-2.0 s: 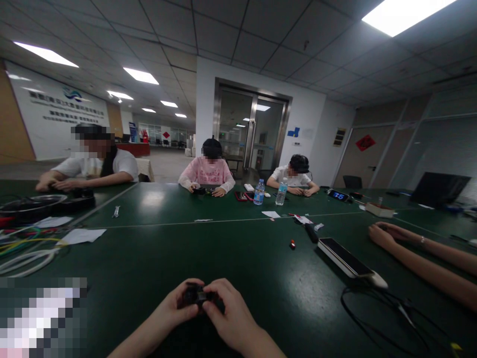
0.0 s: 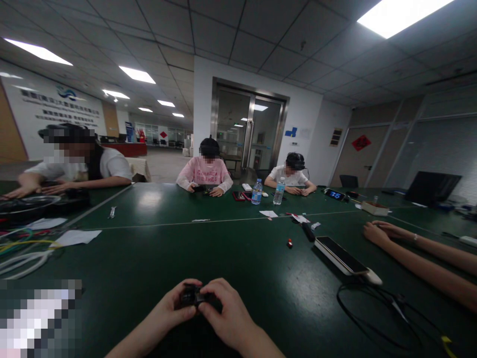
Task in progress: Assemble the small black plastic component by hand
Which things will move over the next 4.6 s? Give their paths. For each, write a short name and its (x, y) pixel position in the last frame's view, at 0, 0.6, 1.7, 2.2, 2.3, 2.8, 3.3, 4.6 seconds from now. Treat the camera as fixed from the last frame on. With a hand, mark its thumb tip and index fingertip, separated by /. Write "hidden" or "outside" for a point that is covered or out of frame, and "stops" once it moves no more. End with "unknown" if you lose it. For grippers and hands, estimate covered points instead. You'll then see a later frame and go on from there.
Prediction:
tiny dark square insert: (198, 297) (198, 299) (199, 296) (200, 296) (200, 296) (200, 297) (199, 298) (233, 267)
left hand: (198, 306)/(202, 285) (197, 307)/(202, 286) (197, 303)/(201, 284) (196, 304)/(200, 285) (196, 304)/(200, 284) (196, 305)/(201, 285) (197, 307)/(202, 285) (197, 296)/(201, 282)
right hand: (203, 308)/(199, 297) (204, 309)/(199, 296) (204, 308)/(199, 292) (205, 308)/(200, 292) (205, 308)/(200, 293) (204, 308)/(199, 296) (204, 307)/(199, 295) (238, 264)/(234, 261)

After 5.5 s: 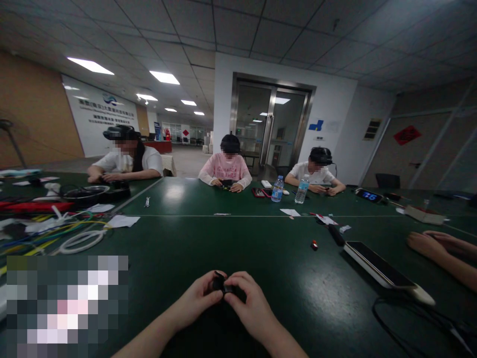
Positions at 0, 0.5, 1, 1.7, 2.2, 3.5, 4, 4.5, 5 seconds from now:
tiny dark square insert: (236, 276) (223, 285) (224, 283) (225, 282) (225, 283) (226, 284) (228, 285) (227, 283) (260, 263)
left hand: (224, 294)/(229, 280) (222, 292)/(225, 275) (220, 295)/(222, 268) (222, 296)/(222, 272) (223, 297)/(225, 275) (225, 298)/(228, 276) (224, 297)/(227, 275) (223, 296)/(226, 275) (223, 294)/(223, 273)
right hand: (227, 296)/(224, 288) (226, 295)/(222, 281) (231, 292)/(228, 273) (234, 291)/(230, 274) (233, 292)/(229, 277) (229, 297)/(225, 285) (228, 297)/(225, 285) (230, 292)/(227, 283) (265, 261)/(261, 258)

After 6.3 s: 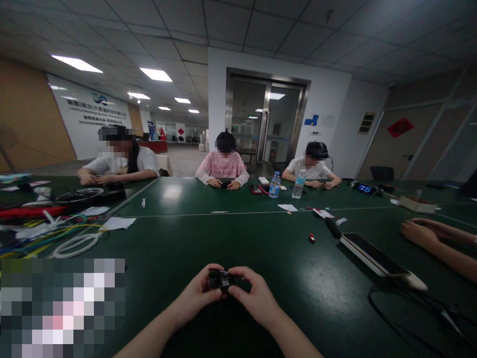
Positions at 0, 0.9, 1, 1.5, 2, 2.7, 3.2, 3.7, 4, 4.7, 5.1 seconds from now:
tiny dark square insert: (224, 280) (224, 282) (223, 282) (224, 280) (223, 280) (226, 284) (226, 283) (254, 258) (261, 258) (256, 256) (242, 264)
right hand: (231, 290)/(227, 274) (230, 289)/(227, 281) (230, 290)/(227, 281) (230, 290)/(227, 280) (230, 291)/(227, 279) (226, 297)/(223, 286) (227, 295)/(223, 285) (257, 257)/(256, 253) (264, 255)/(261, 251) (260, 254)/(257, 251) (243, 266)/(243, 258)

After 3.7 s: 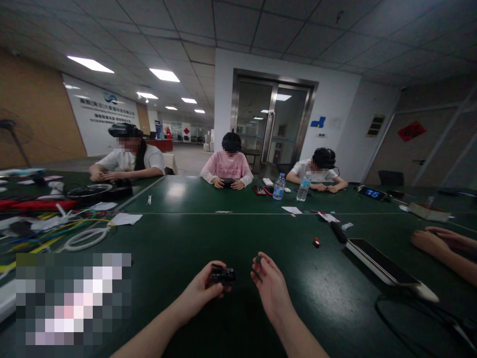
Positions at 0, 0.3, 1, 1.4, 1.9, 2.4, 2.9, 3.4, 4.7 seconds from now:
tiny dark square insert: (258, 260) (265, 260) (260, 257) (246, 265) (228, 278) stops
right hand: (262, 258)/(260, 254) (268, 257)/(265, 253) (264, 256)/(261, 252) (247, 267)/(247, 259) (228, 289)/(226, 279) (232, 292)/(225, 274) (233, 290)/(231, 270) (235, 288)/(232, 270) (234, 289)/(230, 276)

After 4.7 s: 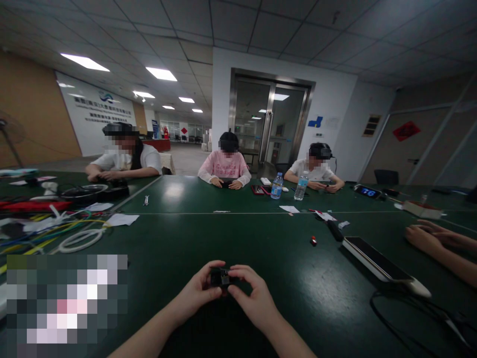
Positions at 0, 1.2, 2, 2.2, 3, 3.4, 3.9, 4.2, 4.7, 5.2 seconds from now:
tiny dark square insert: (225, 278) (226, 281) (229, 278) (232, 274) (252, 260) (254, 258) (247, 263) (236, 271) (227, 279) (225, 278)
right hand: (232, 288)/(227, 275) (228, 293)/(225, 282) (230, 289)/(227, 278) (234, 281)/(232, 273) (254, 262)/(253, 252) (256, 260)/(255, 252) (249, 266)/(248, 255) (238, 273)/(236, 264) (226, 292)/(222, 280) (231, 289)/(228, 267)

